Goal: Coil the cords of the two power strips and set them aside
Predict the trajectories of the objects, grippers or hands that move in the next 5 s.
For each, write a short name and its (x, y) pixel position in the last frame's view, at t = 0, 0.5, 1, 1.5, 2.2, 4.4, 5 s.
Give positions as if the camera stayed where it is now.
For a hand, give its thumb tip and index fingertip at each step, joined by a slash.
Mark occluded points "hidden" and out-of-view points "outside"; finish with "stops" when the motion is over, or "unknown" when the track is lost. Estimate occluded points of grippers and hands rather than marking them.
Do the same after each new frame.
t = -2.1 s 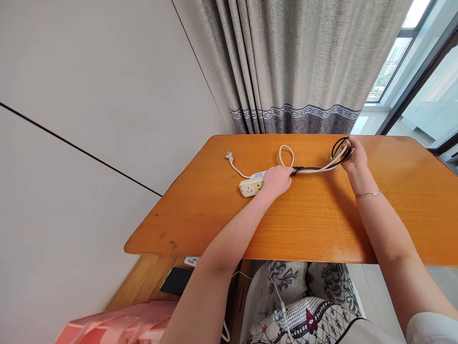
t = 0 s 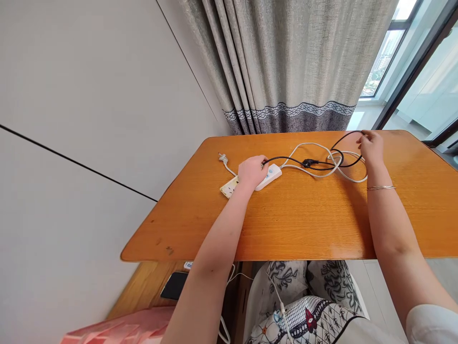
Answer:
yellowed power strip with black cord: (230, 187) (228, 188) (227, 188) (226, 189) (226, 188) (281, 156) (280, 168)
left hand: (266, 163)/(267, 162) (263, 162)/(264, 162) (262, 163)/(262, 161) (261, 163)/(262, 162) (263, 164)/(263, 164) (301, 172)/(307, 166) (307, 144)/(296, 160)
right hand: (362, 139)/(360, 133) (432, 110)/(426, 97) (409, 109)/(397, 95) (352, 138)/(355, 150) (323, 167)/(317, 174) unknown

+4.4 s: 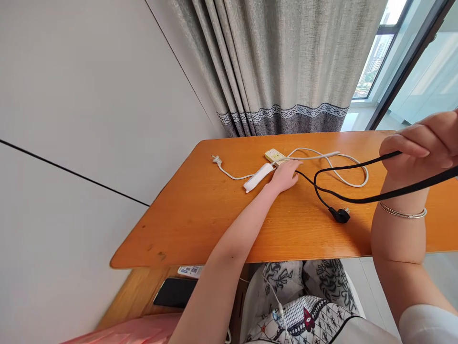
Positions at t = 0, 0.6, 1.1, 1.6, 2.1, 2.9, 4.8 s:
yellowed power strip with black cord: (276, 158) (273, 169) (270, 187) (254, 183) (276, 197) (252, 180) (245, 177)
left hand: (295, 173)/(301, 167) (298, 145)/(288, 161) (275, 128)/(257, 152) (227, 120)/(230, 135) (292, 149)/(291, 168) (218, 113)/(219, 126) (193, 111)/(199, 115)

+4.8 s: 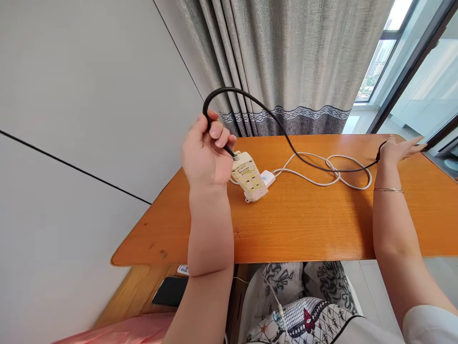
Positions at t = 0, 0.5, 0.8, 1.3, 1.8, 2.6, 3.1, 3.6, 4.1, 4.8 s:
yellowed power strip with black cord: (248, 177) (267, 186) (262, 185) (271, 184) (288, 189) (291, 196) (291, 195) (288, 197) (281, 196) (277, 185)
left hand: (202, 110)/(209, 114) (234, 107)/(239, 125) (225, 104)/(234, 121) (240, 107)/(248, 123) (282, 124)/(283, 140) (312, 150)/(309, 167) (297, 130)/(293, 161) (299, 134)/(294, 162) (257, 124)/(258, 143) (235, 114)/(245, 138)
right hand: (387, 133)/(408, 124) (292, 167)/(283, 150) (291, 188)/(285, 183) (302, 189)/(303, 187) (305, 198)/(310, 201) (306, 164)/(309, 164) (317, 144)/(308, 144) (314, 146)/(304, 148) (317, 163)/(310, 141) (318, 168)/(313, 149)

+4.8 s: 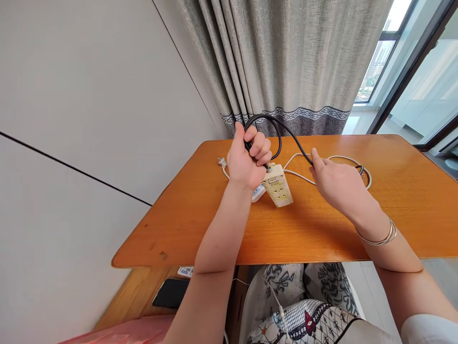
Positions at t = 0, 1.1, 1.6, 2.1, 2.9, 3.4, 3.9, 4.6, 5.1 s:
yellowed power strip with black cord: (277, 186) (279, 190) (285, 197) (285, 200) (284, 202) (288, 201) (284, 196) (292, 197) (291, 193)
left hand: (235, 117)/(245, 140) (248, 117)/(258, 151) (272, 124)/(278, 158) (283, 134)/(280, 165) (296, 138)/(290, 168) (291, 127)/(285, 163) (257, 117)/(265, 148) (279, 127)/(284, 159) (249, 122)/(266, 153)
right hand: (318, 169)/(313, 150) (322, 176)/(315, 178) (308, 147)/(295, 146) (304, 147)/(296, 138) (305, 153)/(319, 161) (311, 137)/(310, 155) (290, 147)/(290, 156) (293, 155)/(297, 159) (286, 168)/(287, 151)

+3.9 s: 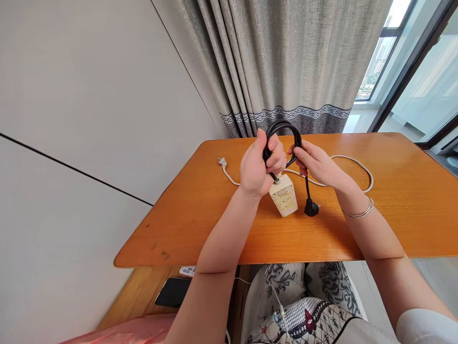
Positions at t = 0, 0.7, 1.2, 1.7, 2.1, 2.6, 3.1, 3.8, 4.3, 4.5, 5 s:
yellowed power strip with black cord: (283, 196) (292, 197) (291, 192) (283, 184) (280, 184) (280, 193) (285, 199) (283, 197) (280, 199) (278, 196) (270, 189)
left hand: (256, 116)/(265, 148) (278, 126)/(283, 159) (248, 122)/(265, 152) (245, 127)/(262, 152) (256, 127)/(266, 151) (280, 131)/(277, 152) (302, 137)/(292, 168) (302, 141)/(299, 145) (308, 147)/(303, 153) (298, 137)/(293, 145) (248, 101)/(245, 140)
right hand: (289, 147)/(289, 155) (293, 154)/(297, 159) (286, 168)/(286, 150) (307, 175)/(296, 163) (296, 164)/(286, 162) (301, 171)/(284, 167) (300, 150)/(309, 109) (300, 139)/(309, 135) (298, 139)/(305, 130) (300, 144)/(304, 118) (288, 148)/(276, 156)

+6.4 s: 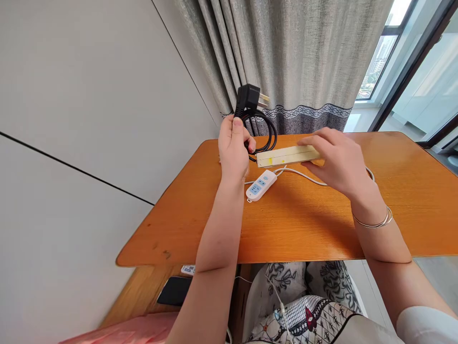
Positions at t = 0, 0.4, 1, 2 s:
yellowed power strip with black cord: (289, 155) (303, 148) (313, 143) (308, 148)
left hand: (238, 104)/(240, 126) (272, 116)/(262, 144) (281, 123)/(279, 155) (288, 134)/(292, 143)

